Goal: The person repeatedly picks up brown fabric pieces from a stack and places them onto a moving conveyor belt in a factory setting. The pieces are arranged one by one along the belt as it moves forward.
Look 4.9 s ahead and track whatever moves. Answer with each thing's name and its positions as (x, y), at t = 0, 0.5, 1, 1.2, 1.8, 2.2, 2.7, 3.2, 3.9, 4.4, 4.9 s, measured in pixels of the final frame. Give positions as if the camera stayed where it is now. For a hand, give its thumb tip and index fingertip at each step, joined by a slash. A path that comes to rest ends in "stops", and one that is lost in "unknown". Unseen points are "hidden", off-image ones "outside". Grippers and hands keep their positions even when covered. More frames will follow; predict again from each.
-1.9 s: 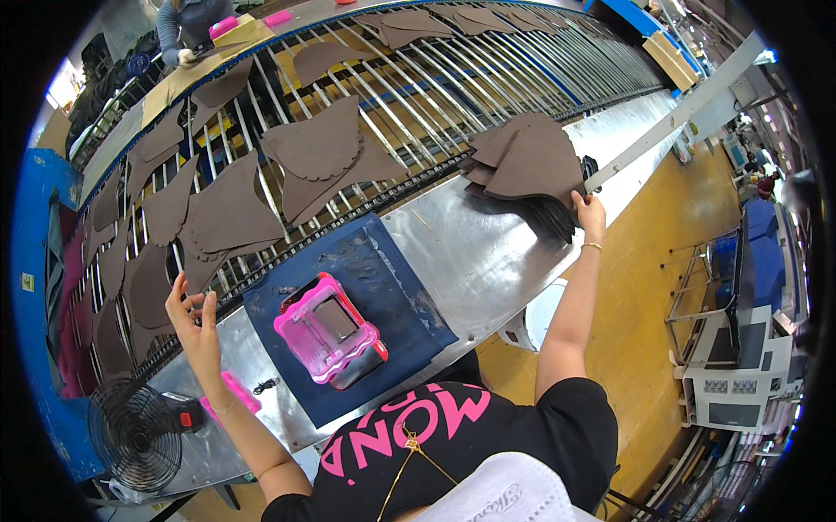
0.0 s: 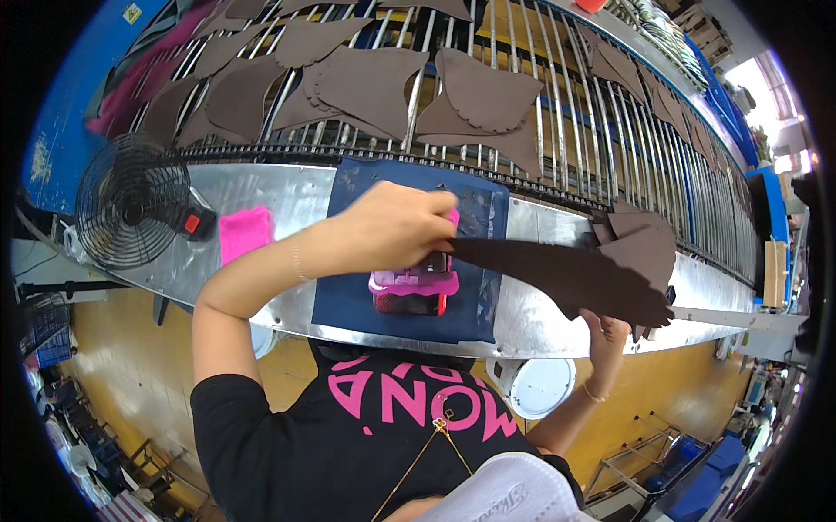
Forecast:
brown scalloped fabric piece: (588, 278) (577, 122) (444, 28) (438, 27) (424, 28) stops
brown scalloped fabric piece: (647, 251) (647, 251) (647, 251) (647, 251) (647, 251) (647, 251) (650, 256) (650, 258) (515, 97) (377, 143) (587, 262)
left hand: (439, 250)/(436, 239) (586, 52)/(614, 40) (234, 165)/(218, 116) (218, 215)/(200, 181) (258, 200)/(243, 160) (312, 198)/(306, 149) (318, 209)/(307, 158) (339, 211)/(331, 157) (363, 145)/(367, 124) (243, 202)/(242, 201) (427, 239)/(428, 231)
right hand: (580, 312)/(583, 306) (617, 197)/(624, 191) (451, 70)/(469, 66) (446, 64)/(457, 59) (615, 167)/(617, 172) (647, 292)/(656, 308) (651, 292)/(663, 308) (657, 303)/(671, 302) (577, 215)/(599, 194) (452, 234)/(457, 221) (575, 285)/(582, 276)

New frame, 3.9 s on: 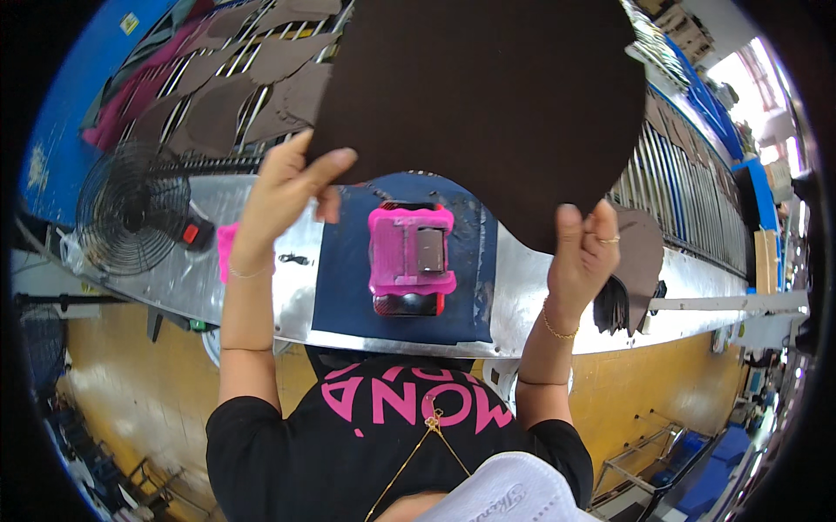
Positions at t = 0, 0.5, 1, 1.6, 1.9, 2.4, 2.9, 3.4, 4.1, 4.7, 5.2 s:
brown scalloped fabric piece: (483, 104) (359, 158) (567, 255) (573, 142) (459, 111) (450, 111) (431, 106) stops
brown scalloped fabric piece: (637, 257) (637, 257) (637, 257) (637, 257) (637, 257) (641, 249) (658, 128) (378, 123) (549, 260) (568, 129) (523, 128)
left hand: (346, 159)/(349, 140) (235, 217)/(235, 216) (412, 247)/(412, 239) (509, 111)/(507, 102) (420, 110)/(409, 101) (418, 114)/(399, 99) (458, 173)/(460, 130) (221, 191)/(222, 182) (412, 248)/(415, 239) (374, 197)/(376, 147) (311, 199)/(300, 157)
right hand: (551, 210)/(571, 189) (435, 240)/(439, 228) (561, 284)/(567, 275) (666, 273)/(667, 268) (637, 292)/(646, 299) (645, 298)/(662, 297) (656, 245)/(662, 232) (436, 233)/(440, 220) (568, 287)/(571, 279) (551, 178)/(561, 168) (532, 160)/(532, 165)

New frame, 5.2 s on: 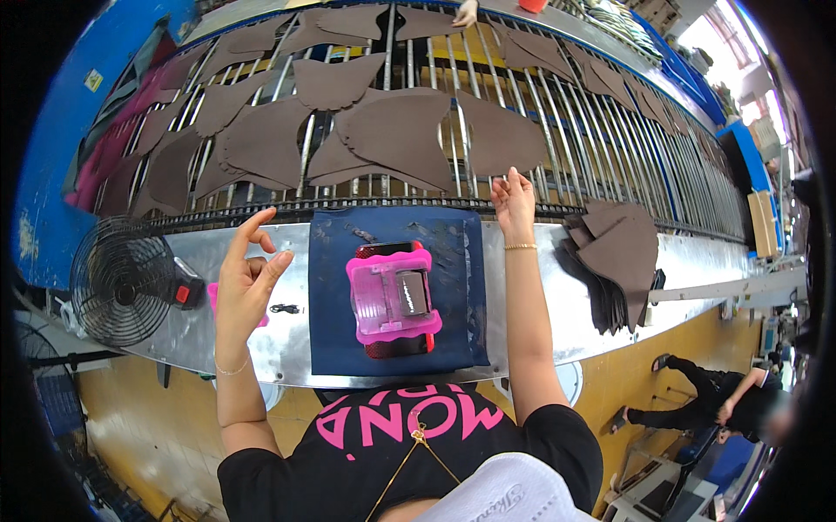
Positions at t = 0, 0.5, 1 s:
left hand: (290, 256)/(272, 213) (310, 248)/(299, 200) (310, 258)/(295, 210)
right hand: (514, 170)/(514, 174) (632, 284)/(645, 295) (631, 282)/(643, 295)

